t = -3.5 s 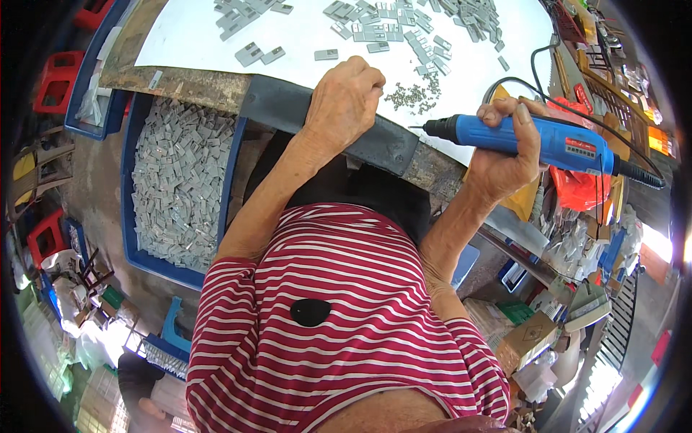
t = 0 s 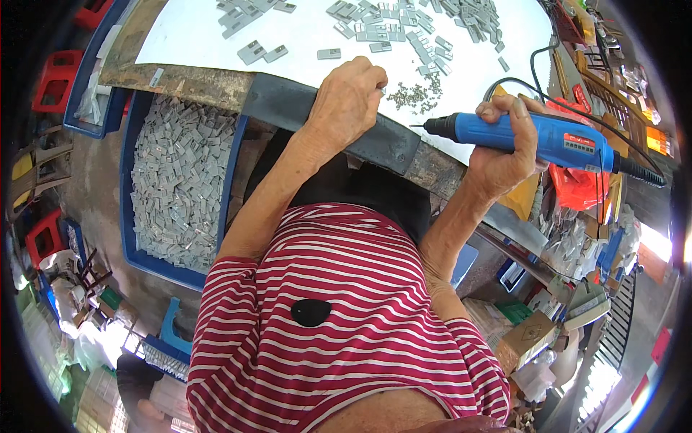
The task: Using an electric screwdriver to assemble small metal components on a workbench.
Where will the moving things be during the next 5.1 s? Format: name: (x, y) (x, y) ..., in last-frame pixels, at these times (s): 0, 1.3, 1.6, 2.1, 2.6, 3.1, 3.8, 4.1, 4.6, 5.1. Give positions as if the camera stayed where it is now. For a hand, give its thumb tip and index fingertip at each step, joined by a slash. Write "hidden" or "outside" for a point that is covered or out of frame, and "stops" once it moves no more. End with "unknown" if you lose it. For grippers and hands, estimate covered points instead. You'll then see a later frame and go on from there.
blue electric screwdriver: hidden (519, 83) (507, 72) (499, 69) (494, 57) (479, 36) (502, 90) (504, 119) (498, 105) (494, 76)

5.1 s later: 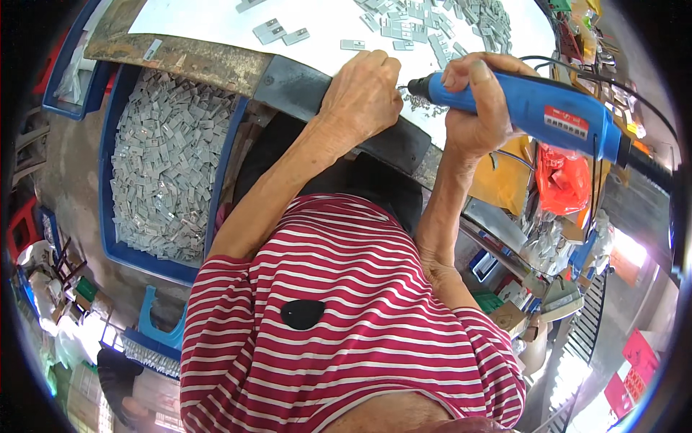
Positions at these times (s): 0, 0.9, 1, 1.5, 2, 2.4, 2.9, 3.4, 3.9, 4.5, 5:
blue electric screwdriver: (526, 105) (526, 116) (529, 114) (548, 151) (552, 164) (553, 170) (551, 171) (544, 156) (550, 165) (554, 157) (552, 150)
left hand: (391, 94)/(386, 82) (394, 91)/(391, 81) (391, 92)/(389, 82) (391, 89)/(387, 79) (358, 54)/(355, 44) (350, 43)/(351, 31) (400, 61)/(399, 52) (378, 75)/(378, 64) (359, 47)/(360, 39) (417, 113)/(417, 104) (414, 111)/(414, 103)
right hand: (476, 63)/(482, 53) (482, 86)/(496, 56) (494, 91)/(505, 58) (530, 125)/(547, 103) (535, 139)/(551, 116) (541, 147)/(555, 125) (539, 146)/(552, 128) (530, 129)/(540, 114) (542, 141)/(549, 121) (551, 139)/(558, 117) (542, 126)/(548, 107)

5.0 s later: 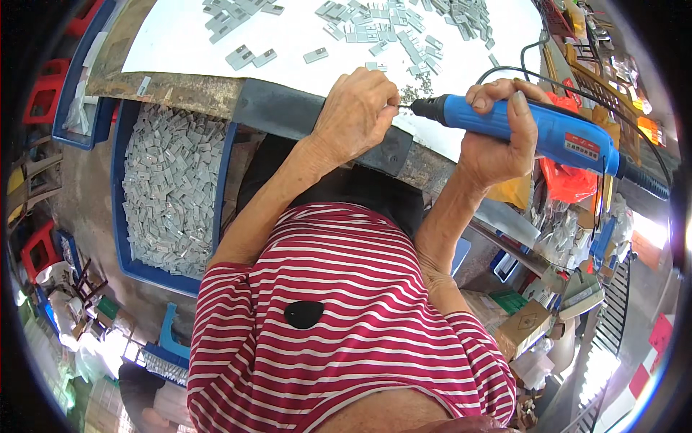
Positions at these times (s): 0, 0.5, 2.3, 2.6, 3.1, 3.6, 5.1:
blue electric screwdriver: (534, 127) (525, 124) (517, 121) (517, 120) (516, 122) (526, 133) (537, 140)
right hand: (517, 101)/(523, 80) (504, 96)/(511, 80) (493, 91)/(500, 79) (492, 89)/(497, 77) (493, 91)/(498, 79) (517, 107)/(518, 94) (538, 118)/(535, 100)

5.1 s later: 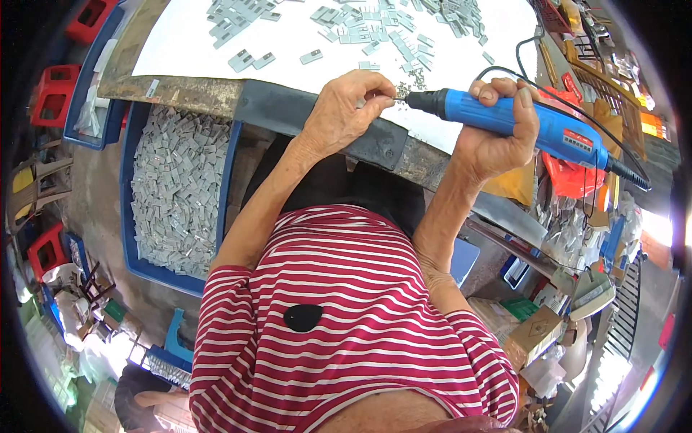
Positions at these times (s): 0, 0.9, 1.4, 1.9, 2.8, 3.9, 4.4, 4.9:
blue electric screwdriver: (530, 123) (542, 127) (539, 128) (534, 128) (531, 135) (524, 123) (515, 117) (514, 116)
right hand: (528, 101)/(524, 84) (542, 105)/(546, 90) (541, 109)/(538, 91) (528, 105)/(530, 87) (516, 110)/(524, 87) (502, 97)/(512, 80) (491, 89)/(502, 77) (501, 92)/(504, 83)

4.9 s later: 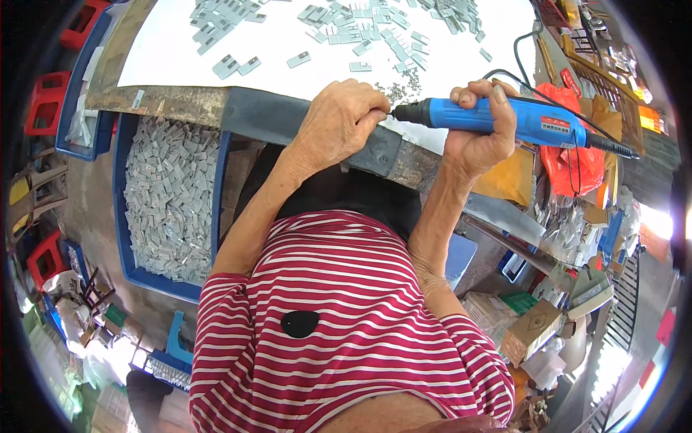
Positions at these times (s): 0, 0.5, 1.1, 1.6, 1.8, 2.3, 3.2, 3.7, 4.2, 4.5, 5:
blue electric screwdriver: (512, 119) (511, 112) (510, 109) (511, 114) (510, 113) (516, 116) (537, 147) (538, 147) (533, 113) (504, 60) (472, 37)
small grey metal plate: (360, 66) (360, 66) (360, 66) (360, 66) (360, 66) (360, 66) (360, 66) (363, 66) (351, 78) stops
left hand: (380, 116)/(383, 109) (381, 116)/(384, 110) (381, 117)/(381, 112) (373, 96)/(375, 88) (371, 93)/(374, 86) (369, 92)/(371, 85) (300, 59)/(301, 49) (357, 67)/(358, 57) (347, 80)/(345, 72) (349, 82)/(348, 73) (351, 84)/(349, 74)
right hand: (500, 94)/(502, 83) (499, 90)/(500, 83) (496, 85)/(500, 79) (493, 86)/(500, 77) (490, 84)/(499, 74) (496, 84)/(508, 74) (534, 124)/(539, 113) (533, 123)/(541, 114) (519, 83)/(525, 69) (464, 25)/(467, 17) (412, 13)/(424, 4)

